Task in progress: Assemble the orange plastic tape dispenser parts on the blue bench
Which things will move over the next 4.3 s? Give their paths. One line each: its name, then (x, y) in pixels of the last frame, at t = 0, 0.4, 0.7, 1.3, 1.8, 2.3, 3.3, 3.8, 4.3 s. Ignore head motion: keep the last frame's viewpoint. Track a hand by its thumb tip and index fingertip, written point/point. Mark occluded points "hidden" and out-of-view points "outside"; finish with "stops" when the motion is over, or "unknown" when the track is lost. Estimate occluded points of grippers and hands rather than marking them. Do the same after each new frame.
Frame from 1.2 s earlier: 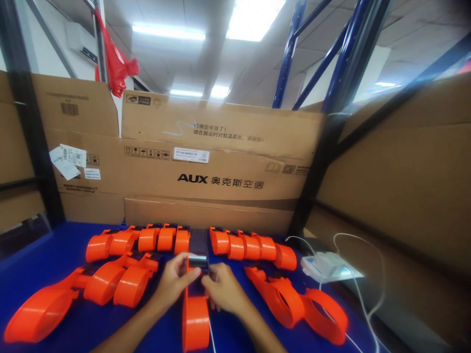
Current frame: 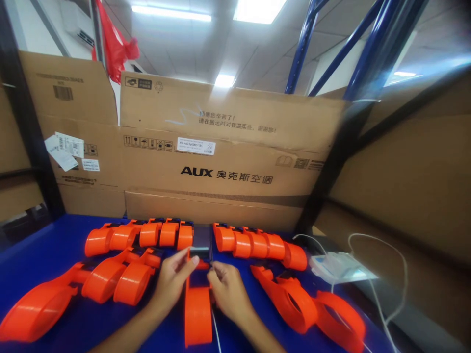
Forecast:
orange tape dispenser body: (197, 308) (188, 302) (189, 304) (191, 308) (202, 314) (196, 319) (198, 317) (195, 317) (195, 320)
dark blade cover: (199, 253) (197, 248) (197, 250) (196, 252) (199, 258) (196, 262) stops
left hand: (198, 258)/(198, 256) (189, 252)/(191, 253) unknown
right hand: (210, 272)/(214, 283) (206, 267)/(204, 277) (215, 265)/(211, 261) (233, 271)/(230, 274) (210, 271)/(205, 253) (208, 273)/(201, 262) (211, 281)/(201, 255) (209, 277)/(202, 254) (208, 274)/(203, 265)

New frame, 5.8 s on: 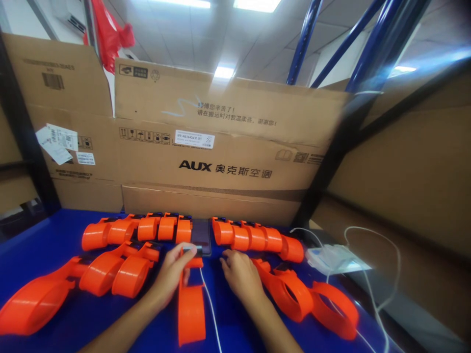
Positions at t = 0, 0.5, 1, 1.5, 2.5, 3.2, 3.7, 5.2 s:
orange tape dispenser body: (191, 305) (192, 309) (181, 291) (183, 293) (194, 305) (195, 300) (187, 297) (188, 290)
thin metal blade: hidden hidden (183, 237) (186, 240) (198, 250) (202, 247) (212, 247) hidden
left hand: (195, 247)/(197, 251) (199, 249)/(201, 252) (186, 237)/(182, 246) (189, 239)/(187, 248) (202, 252)/(204, 255) (204, 254)/(204, 249) (195, 247)/(195, 246) (190, 242)/(190, 242)
right hand: (225, 257)/(222, 257) (206, 262)/(198, 253) (204, 260)/(200, 255) (198, 261)/(196, 261) (205, 250)/(205, 256) (210, 247)/(210, 252) (221, 246)/(221, 251) (209, 261)/(204, 251)

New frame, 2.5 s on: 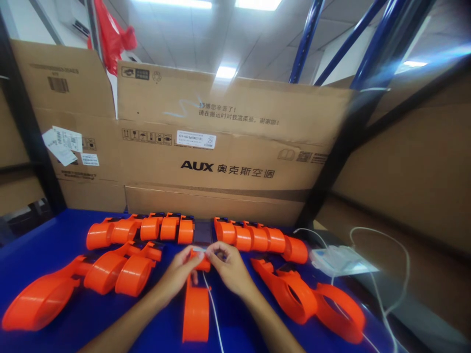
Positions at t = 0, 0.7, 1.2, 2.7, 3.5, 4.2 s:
orange tape dispenser body: (196, 305) (196, 300) (189, 297) (189, 289) (207, 266) (179, 300)
thin metal blade: (199, 250) (203, 247) (214, 247) hidden hidden (213, 267)
left hand: (204, 252)/(206, 255) (206, 254)/(205, 249) (197, 247)/(197, 246) (192, 242)/(192, 242) (178, 285)/(187, 255) (131, 291)/(161, 263)
right hand: (206, 250)/(206, 256) (212, 247)/(211, 252) (223, 246)/(223, 251) (210, 261)/(206, 251) (219, 264)/(212, 242) (187, 283)/(183, 274)

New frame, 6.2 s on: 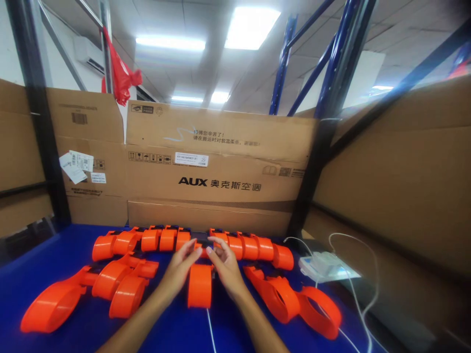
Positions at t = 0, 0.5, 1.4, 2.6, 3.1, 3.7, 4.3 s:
orange tape dispenser body: (199, 280) (202, 284) (197, 289) hidden (188, 279) (196, 293) (197, 296)
dark blade cover: (201, 242) (200, 240) (197, 245) hidden (187, 238) (197, 248) (197, 250)
right hand: (207, 248)/(208, 236) (205, 252)/(206, 256) (206, 262)/(209, 270) (191, 280)/(190, 279) (203, 260)/(201, 262) (204, 258)/(205, 244) (207, 262)/(204, 246)

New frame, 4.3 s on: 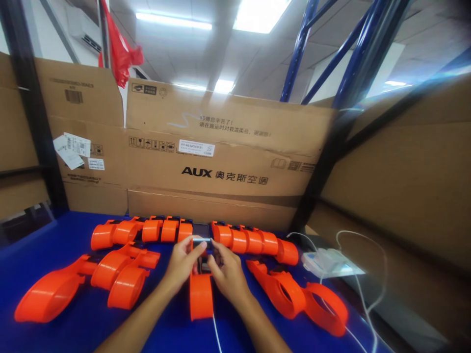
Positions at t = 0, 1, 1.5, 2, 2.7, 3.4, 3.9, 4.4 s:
small dark blue plastic clip: hidden hidden hidden hidden (212, 250) (211, 250) (222, 246) (222, 253)
right hand: (211, 255)/(209, 239) (214, 260)/(207, 238) (216, 261)/(206, 241) (212, 258)/(206, 240) (212, 255)/(208, 243) (213, 254)/(207, 245) (222, 246)/(214, 247) (220, 251)/(220, 257)

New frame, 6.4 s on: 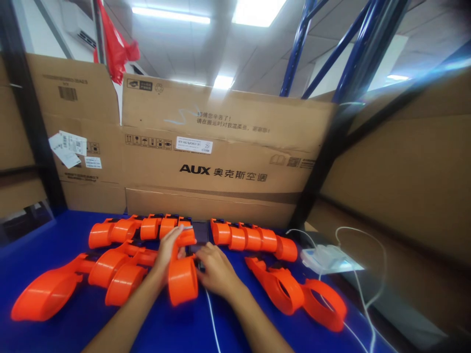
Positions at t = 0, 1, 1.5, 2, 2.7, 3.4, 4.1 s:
orange tape dispenser body: hidden (192, 295) (197, 285) (193, 282) (177, 262) (174, 260) hidden
thin metal blade: hidden (200, 242) (205, 236) (206, 235) (214, 239) hidden hidden
right hand: (194, 266)/(194, 262) (206, 242)/(205, 241) (211, 237)/(210, 240) (213, 236)/(212, 239) (221, 237)/(218, 239) (204, 266)/(204, 269) (199, 259)/(195, 247)

